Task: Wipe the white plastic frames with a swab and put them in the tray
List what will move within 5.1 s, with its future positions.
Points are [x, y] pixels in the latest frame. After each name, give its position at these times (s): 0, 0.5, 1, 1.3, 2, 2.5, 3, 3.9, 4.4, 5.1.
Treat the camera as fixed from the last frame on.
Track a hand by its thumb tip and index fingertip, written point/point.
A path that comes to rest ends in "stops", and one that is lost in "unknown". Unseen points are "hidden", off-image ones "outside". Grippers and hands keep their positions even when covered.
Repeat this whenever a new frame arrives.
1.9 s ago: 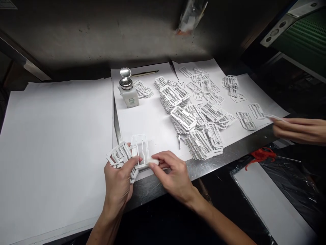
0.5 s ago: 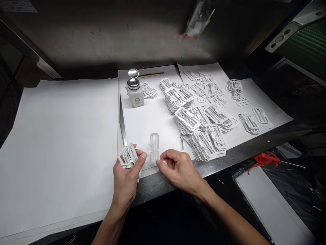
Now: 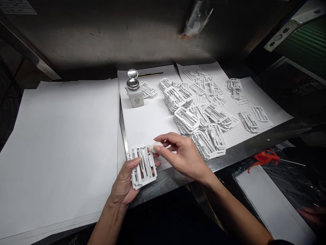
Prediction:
stack of white plastic frames: [143, 165] [144, 166] [142, 160] [141, 160] [141, 158] [139, 158] [139, 163] outside outside outside
white cotton swab: [157, 145] [157, 143] [161, 170] [161, 168] [158, 164] [154, 170] [151, 184] [133, 228] outside [129, 239]
left hand: [140, 157]/[146, 148] [143, 157]/[147, 147] [141, 152]/[146, 147] [141, 151]/[144, 145] [143, 150]/[146, 143] [138, 151]/[142, 143] [139, 156]/[141, 145] outside outside outside
right hand: [154, 150]/[150, 144] [160, 142]/[156, 141] [159, 174]/[154, 172] [160, 170]/[156, 169] [158, 166]/[153, 163] [161, 168]/[157, 165] [151, 176]/[151, 178] outside outside/[117, 241] [123, 244]/[125, 224]

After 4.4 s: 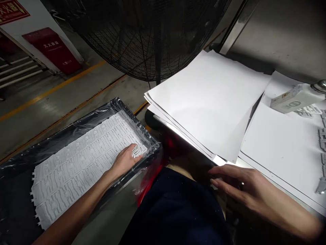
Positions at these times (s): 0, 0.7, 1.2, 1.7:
stack of white plastic frames: [137, 150] [129, 156] [125, 160] [117, 164]
white cotton swab: [214, 186] [211, 184] [208, 183] [206, 181]
left hand: [143, 154]/[137, 145] [135, 158]/[129, 151] [130, 161]/[126, 157] [121, 164]/[120, 161]
right hand: [215, 181]/[207, 174] [211, 181]/[205, 172] [209, 182]/[204, 174] [206, 178]/[202, 171]

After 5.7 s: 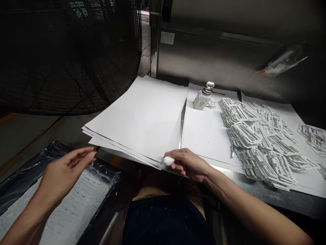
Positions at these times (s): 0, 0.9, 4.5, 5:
white cotton swab: [169, 161] [181, 124] [205, 152] [283, 173]
large white paper sheet: [143, 117] [144, 107] hidden hidden
left hand: [97, 150]/[95, 145] [90, 141]/[83, 136] unknown
right hand: [165, 155]/[166, 162] [174, 123]/[176, 126] [206, 150]/[205, 148] [287, 171]/[281, 165]

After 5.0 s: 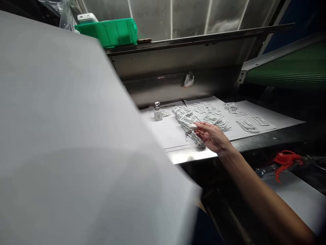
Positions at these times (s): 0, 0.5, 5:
white cotton swab: [193, 126] [268, 119] [142, 200]
large white paper sheet: hidden [190, 224] [154, 191]
red air blow gun: [287, 161] hidden [121, 157]
right hand: [192, 123]/[190, 122] [273, 119]/[270, 115] [107, 162]/[127, 167]

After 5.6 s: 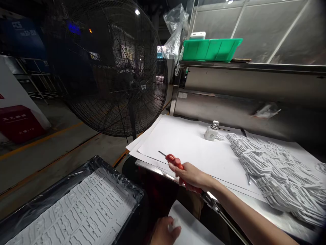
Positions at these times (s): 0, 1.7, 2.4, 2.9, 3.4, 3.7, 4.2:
white cotton swab: [174, 225] [173, 221] [174, 221] [173, 221] [174, 218] [180, 205] [176, 201]
large white paper sheet: [193, 229] [193, 227] [196, 228] [198, 229] [210, 244] outside outside
red air blow gun: [176, 163] [151, 160] [160, 150] [161, 150] [168, 150] [236, 234] outside
left hand: [180, 228]/[177, 230] [178, 223]/[176, 230] [178, 224]/[178, 228] [178, 223]/[177, 228] [177, 219]/[175, 220] [182, 208]/[178, 206] [181, 206]/[176, 203]
right hand: [170, 163]/[180, 179] [144, 166]/[158, 169] [152, 154]/[163, 162] [154, 153]/[164, 160] [160, 153]/[171, 161] outside outside

